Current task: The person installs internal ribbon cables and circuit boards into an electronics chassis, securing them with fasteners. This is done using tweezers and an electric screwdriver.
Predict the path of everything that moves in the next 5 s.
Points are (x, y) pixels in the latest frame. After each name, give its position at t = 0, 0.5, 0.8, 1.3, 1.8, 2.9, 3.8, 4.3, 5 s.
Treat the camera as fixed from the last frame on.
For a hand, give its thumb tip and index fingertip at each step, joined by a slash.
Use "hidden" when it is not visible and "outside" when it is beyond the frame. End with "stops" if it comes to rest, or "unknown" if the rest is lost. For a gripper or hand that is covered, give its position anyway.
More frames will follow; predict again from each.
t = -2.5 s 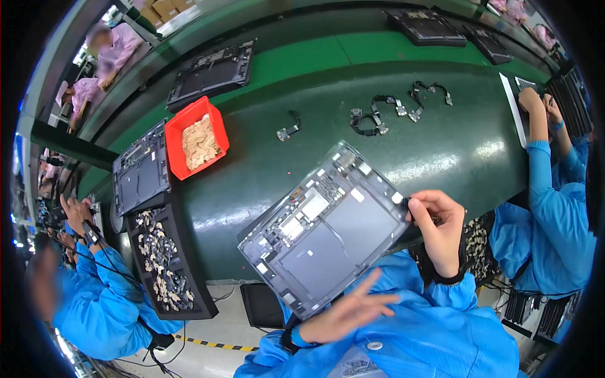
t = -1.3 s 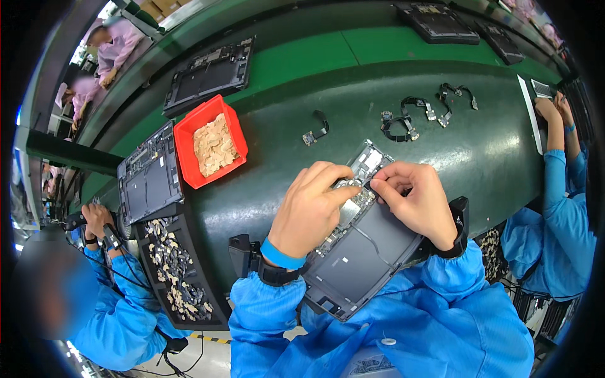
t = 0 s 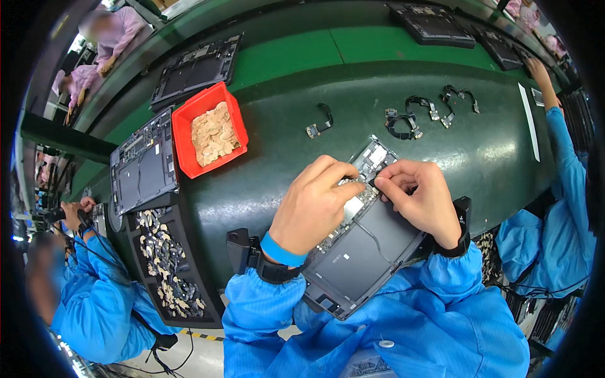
open gray laptop chassis: (361, 230) (361, 230) (361, 230) (361, 230) (361, 230) (374, 234) (377, 225) (381, 226) (352, 238)
short black ribbon cable: (372, 181) (375, 181) (372, 182) (372, 183) (370, 183) (375, 183) (404, 179) (405, 184) hidden
left hand: (334, 200)/(361, 186) (343, 200)/(369, 187) (336, 201)/(361, 185) (334, 200)/(361, 185) (334, 200)/(360, 186) (335, 199)/(352, 188) (400, 192)/(402, 181) (401, 192)/(403, 184) (417, 182)/(405, 175)
right hand: (380, 184)/(381, 184) (383, 180)/(384, 180) (381, 183)/(382, 182) (380, 183)/(381, 181) (379, 183)/(380, 183) (393, 175)/(391, 166) (427, 152)/(419, 148) (423, 160)/(416, 156) (417, 156)/(413, 152)

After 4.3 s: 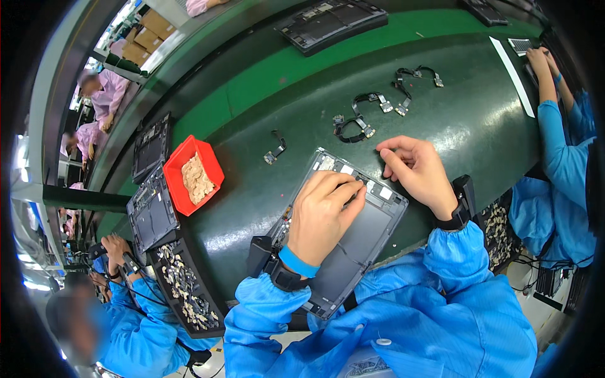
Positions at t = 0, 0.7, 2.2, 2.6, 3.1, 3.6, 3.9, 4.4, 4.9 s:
open gray laptop chassis: (336, 232) (318, 256) (344, 239) (445, 110) (427, 13) (381, 3) stops
open gray laptop chassis: (333, 23) (333, 23) (333, 23) (333, 23) (333, 23) (333, 23) (253, 34) (323, 65) (342, 231)
left hand: (360, 193)/(359, 185) (386, 176)/(373, 172) (363, 298)/(369, 269) (290, 271)/(292, 264) (309, 263)/(310, 255) (309, 266)/(309, 258) (313, 262)/(316, 257) (312, 269)/(309, 261) (184, 273)/(173, 266)
right hand: (383, 154)/(378, 151) (381, 150)/(382, 145) (371, 197)/(368, 185) (496, 97)/(487, 98) (468, 18)/(463, 24) outside (302, 21)/(319, 25) (458, 63)/(432, 26) (425, 194)/(421, 164)

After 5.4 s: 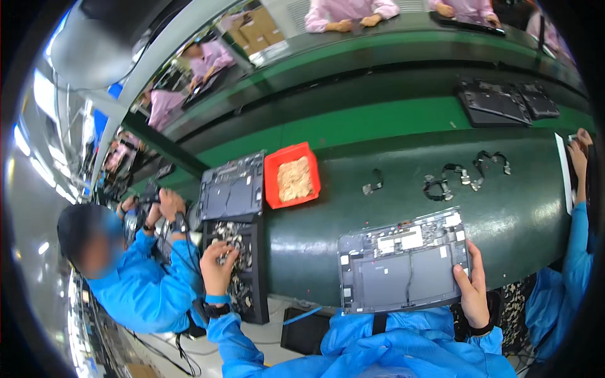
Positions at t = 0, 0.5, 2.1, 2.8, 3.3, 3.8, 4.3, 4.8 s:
short black ribbon cable: hidden (255, 242) (426, 159) (360, 126) (362, 129) (393, 115) (405, 131) (397, 142)
left hand: (237, 250)/(232, 246) (230, 252)/(236, 243) (423, 167)/(421, 135) (347, 137)/(347, 122) (274, 143)/(272, 125) (312, 136)/(307, 129) (399, 145)/(396, 128) (391, 138)/(386, 133)
right hand: (457, 269)/(466, 241) (486, 252)/(488, 231) (439, 170)/(423, 150) (386, 173)/(375, 143) (398, 147)/(385, 132) (419, 125)/(405, 116) (409, 151)/(395, 142) (409, 156)/(396, 149)

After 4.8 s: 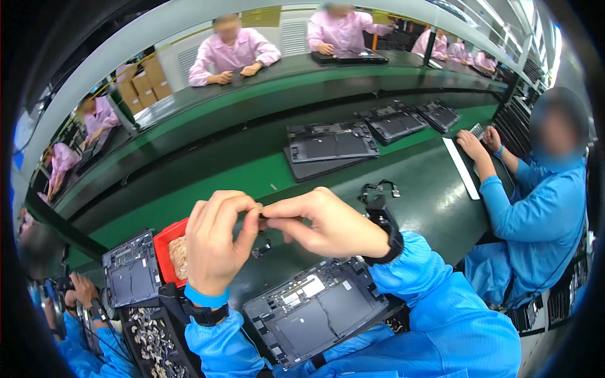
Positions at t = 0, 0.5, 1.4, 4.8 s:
short black ribbon cable: (262, 214) (288, 216) (269, 209) hidden
left hand: (256, 211)/(250, 208) (277, 219)/(275, 214) (252, 220)/(247, 225) unknown
right hand: (277, 225)/(263, 220) (300, 220)/(285, 218) (291, 213)/(267, 201) (276, 301)/(262, 297)

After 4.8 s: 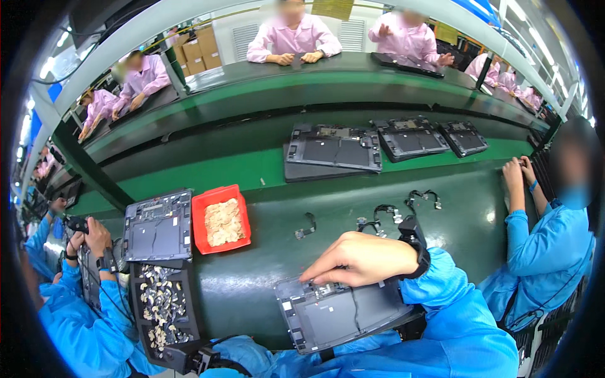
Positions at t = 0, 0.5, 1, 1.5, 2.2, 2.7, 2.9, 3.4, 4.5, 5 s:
short black ribbon cable: hidden hidden hidden (409, 296) (397, 284) (380, 272) (380, 275) (372, 281) stops
right hand: (321, 284)/(305, 279) (322, 283)/(307, 279) (326, 281)/(308, 270) (406, 303)/(406, 298) (401, 287)/(400, 285) (388, 270)/(387, 271) (387, 271)/(386, 273) (379, 281)/(378, 280) stops

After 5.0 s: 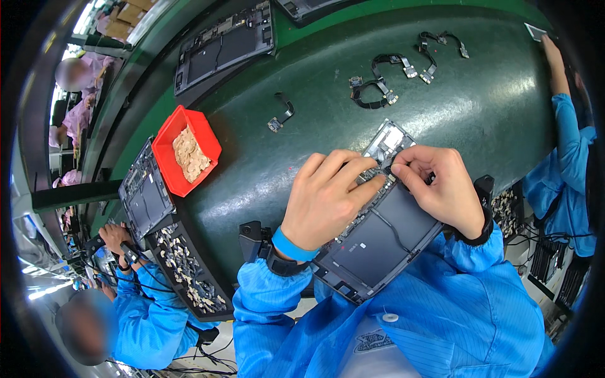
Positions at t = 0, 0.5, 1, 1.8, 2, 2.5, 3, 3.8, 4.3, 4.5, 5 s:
open gray laptop chassis: (378, 215) (378, 215) (378, 215) (388, 217) (384, 213) (384, 214) (367, 200) (509, 11) (497, 2) outside outside
open gray laptop chassis: (314, 7) (314, 7) (314, 7) (314, 7) (314, 7) (314, 7) (314, 7) (314, 7) (314, 7) (314, 7) outside
short black ribbon cable: (389, 170) (387, 163) (392, 172) (427, 163) (421, 168) (423, 163) hidden hidden hidden hidden hidden
left hand: (356, 194)/(378, 180) (360, 186)/(380, 172) (372, 192)/(388, 173) (419, 188)/(419, 170) (415, 184)/(416, 173) (416, 177)/(423, 164) (437, 236)/(417, 177) (342, 235)/(330, 213) (344, 237)/(340, 223) (342, 236)/(340, 222) (352, 229)/(346, 216)
right hand: (399, 169)/(399, 168) (397, 164)/(396, 161) (398, 169)/(400, 167) (432, 148)/(427, 143) (447, 134)/(441, 127) (443, 140)/(438, 129) (431, 157)/(430, 153) unknown

